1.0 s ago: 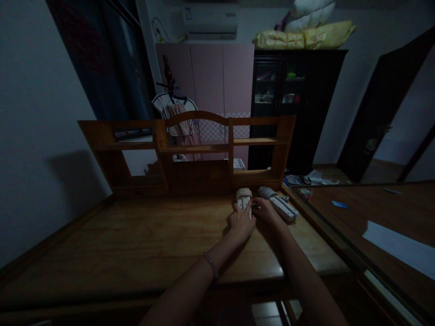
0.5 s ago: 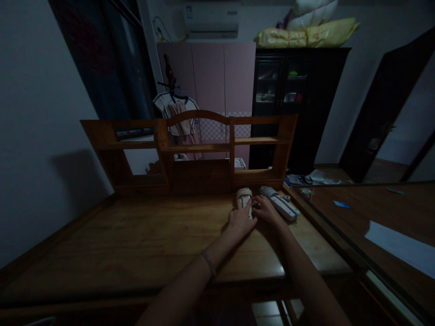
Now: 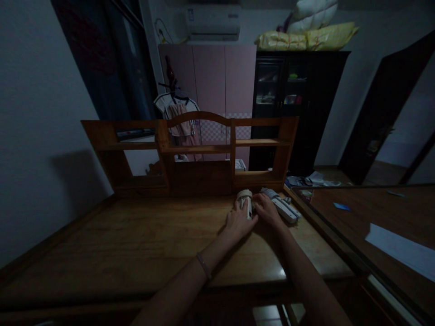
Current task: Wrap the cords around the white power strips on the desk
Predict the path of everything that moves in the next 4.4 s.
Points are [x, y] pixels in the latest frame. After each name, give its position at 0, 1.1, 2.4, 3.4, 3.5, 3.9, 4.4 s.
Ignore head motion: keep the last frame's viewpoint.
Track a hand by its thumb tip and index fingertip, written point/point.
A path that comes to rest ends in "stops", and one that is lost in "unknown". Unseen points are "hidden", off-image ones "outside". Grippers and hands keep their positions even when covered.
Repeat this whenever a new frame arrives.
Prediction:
right hand: [257, 204]/[253, 199] [259, 203]/[255, 198] [255, 206]/[250, 197] [257, 207]/[253, 196] [257, 207]/[252, 195] [256, 205]/[250, 194] [254, 205]/[246, 193]

